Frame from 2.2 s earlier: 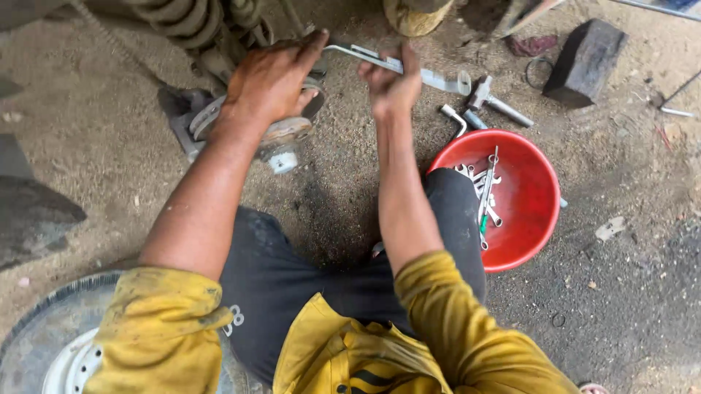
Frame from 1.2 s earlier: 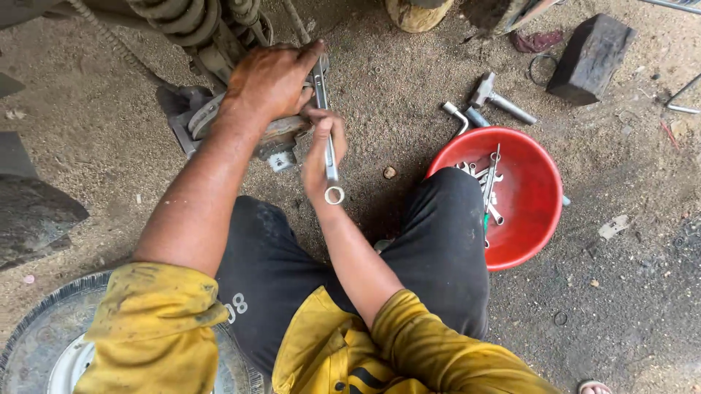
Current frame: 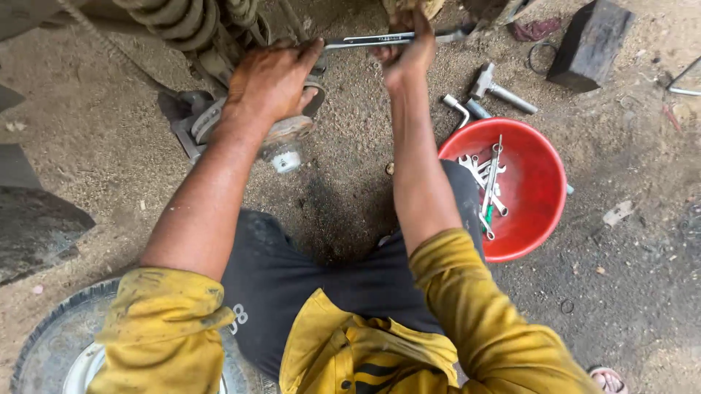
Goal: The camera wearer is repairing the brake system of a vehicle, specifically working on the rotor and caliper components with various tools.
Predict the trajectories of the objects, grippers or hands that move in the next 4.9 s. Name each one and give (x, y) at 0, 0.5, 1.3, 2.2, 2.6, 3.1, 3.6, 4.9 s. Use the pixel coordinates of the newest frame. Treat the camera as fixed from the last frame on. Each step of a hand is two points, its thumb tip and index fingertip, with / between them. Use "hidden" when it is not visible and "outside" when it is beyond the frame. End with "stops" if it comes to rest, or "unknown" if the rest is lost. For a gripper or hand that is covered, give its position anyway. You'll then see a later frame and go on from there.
long silver ring spanner: (394, 38) (321, 125) (335, 120) (333, 120) (395, 49) (400, 41) (328, 124) (402, 52)
right hand: (425, 13)/(404, 21) (309, 125)/(307, 111) (353, 121)/(337, 103) (344, 129)/(332, 118) (433, 43)/(415, 44) (433, 22)/(417, 43) (320, 114)/(329, 102) (417, 26)/(397, 40)

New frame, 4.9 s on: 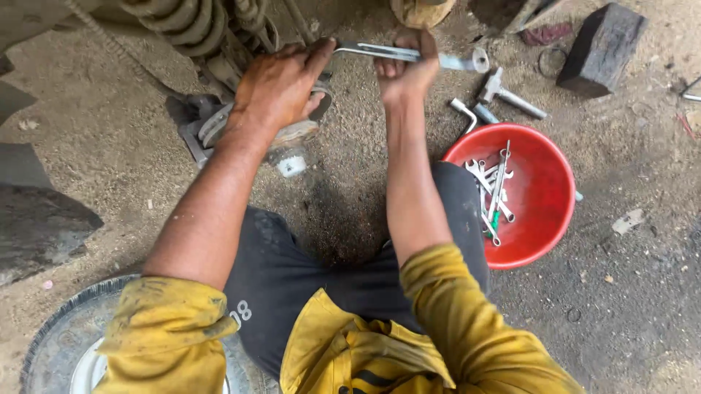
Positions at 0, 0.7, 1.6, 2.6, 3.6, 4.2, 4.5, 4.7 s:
long silver ring spanner: (407, 55) (397, 50) (398, 43) (385, 102) (402, 47) (345, 125) (344, 121) (402, 52)
right hand: (423, 29)/(403, 43) (389, 32)/(368, 37) (417, 21)/(403, 33) (416, 83)/(388, 76) (425, 16)/(407, 42) (358, 125)/(341, 122) (365, 122)/(347, 117) (435, 46)/(421, 38)

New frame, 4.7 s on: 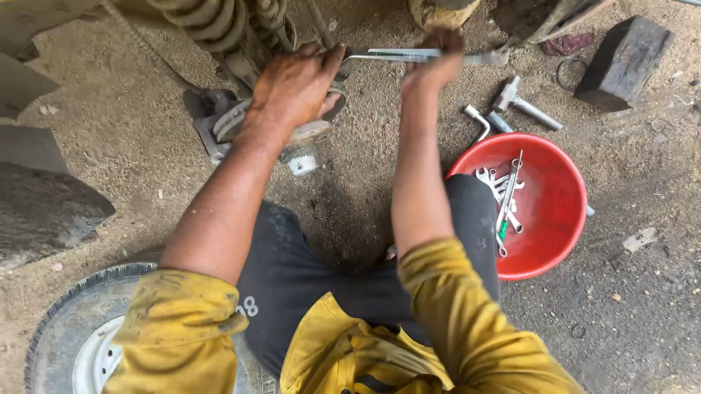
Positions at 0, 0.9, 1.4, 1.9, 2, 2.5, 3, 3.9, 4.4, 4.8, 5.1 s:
long silver ring spanner: (423, 55) (387, 113) (418, 79) (352, 124) (372, 120) (422, 53) (424, 53) (396, 107) (414, 46) (416, 44) (377, 117)
left hand: (333, 102)/(332, 43) (329, 102)/(327, 43) (332, 101)/(339, 32) (328, 103)/(330, 43) (329, 103)/(329, 46) (327, 97)/(334, 42) (322, 97)/(332, 37) (326, 104)/(324, 47) (324, 100)/(330, 52) (319, 86)/(335, 47) (326, 101)/(330, 51)
right hand: (457, 50)/(443, 42) (422, 102)/(395, 97) (454, 68)/(425, 78) (362, 138)/(350, 130) (394, 126)/(377, 115) (457, 24)/(432, 46) (460, 35)/(447, 58) (441, 94)/(413, 91) (449, 15)/(431, 48) (450, 23)/(435, 52) (417, 124)/(391, 133)

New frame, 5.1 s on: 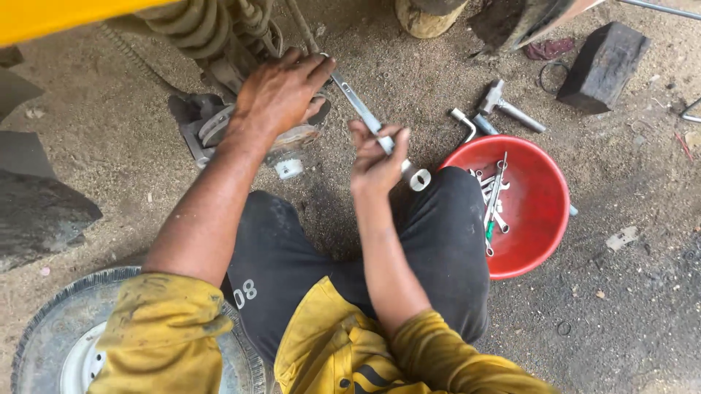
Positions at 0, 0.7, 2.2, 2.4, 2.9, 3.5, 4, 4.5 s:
long silver ring spanner: (369, 120) (338, 130) (402, 45) (402, 40) (381, 14) (340, 10) (351, 35) (402, 34)
left hand: (319, 106)/(323, 57) (320, 107)/(316, 58) (328, 45)/(320, 53) (328, 39)/(321, 41) (324, 43)/(316, 41) (336, 40)/(331, 41) (337, 45)/(331, 55) (332, 53)/(328, 56)
right hand: (408, 127)/(383, 137) (332, 149)/(331, 135) (427, 19)/(408, 41) (429, 24)/(405, 33) outside outside outside (399, 21)/(417, 19)

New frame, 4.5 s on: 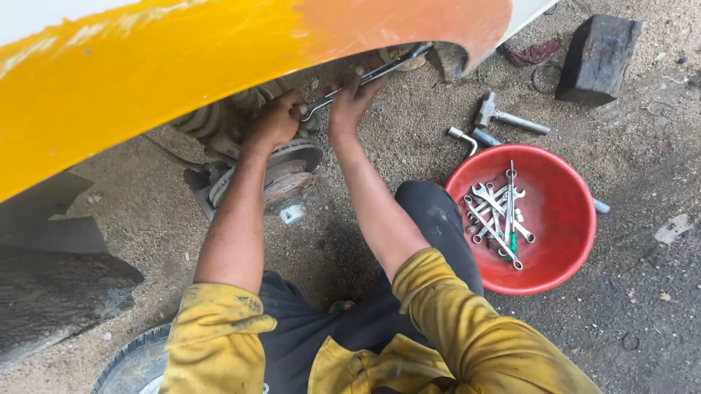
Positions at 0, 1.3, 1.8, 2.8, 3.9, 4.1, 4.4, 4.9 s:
long silver ring spanner: (366, 79) (340, 145) (374, 104) (301, 169) (343, 133) (312, 161) (331, 153) (329, 161)
left hand: (305, 108)/(303, 111) (299, 100)/(296, 101) (297, 100)/(297, 100) (295, 95)/(293, 93) (289, 86)/(293, 87) (290, 98)/(298, 93) (297, 90)/(300, 90) (296, 103)/(298, 99)
right hand: (358, 69)/(379, 62) (357, 148)/(354, 140) (398, 84)/(376, 94) (291, 203)/(294, 193) (377, 139)/(369, 139) (312, 206)/(321, 201) (354, 199)/(357, 200) (421, 174)/(428, 163)

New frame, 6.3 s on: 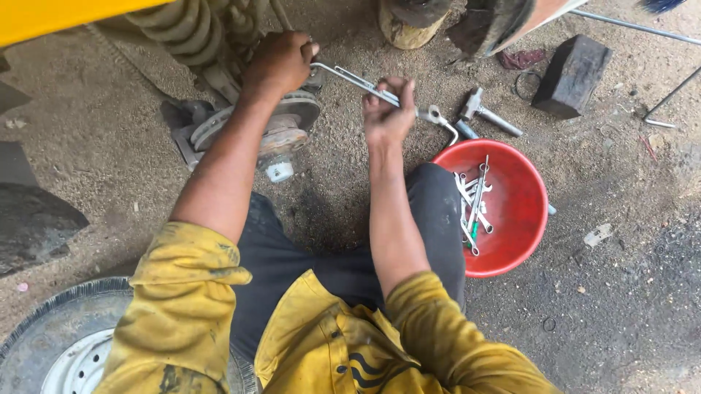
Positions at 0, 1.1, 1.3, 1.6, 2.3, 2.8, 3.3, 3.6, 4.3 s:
long silver ring spanner: (375, 91) (376, 104) (309, 131) (336, 119) (300, 127) (307, 130) (385, 59) (349, 117) (374, 60)
left hand: (312, 42)/(305, 51) (311, 45)/(306, 45) (314, 47)/(310, 48) (306, 48)/(305, 51) (311, 49)/(311, 49) (301, 55)/(306, 53) (309, 54)/(307, 56) (308, 48)/(306, 52) (302, 55)/(300, 58)
right hand: (410, 80)/(388, 80) (418, 100)/(384, 101) (298, 160)/(298, 157) (351, 144)/(343, 147) (264, 178)/(270, 173) (282, 149)/(296, 143) (422, 44)/(396, 46) (377, 116)/(351, 115) (418, 38)/(387, 55)

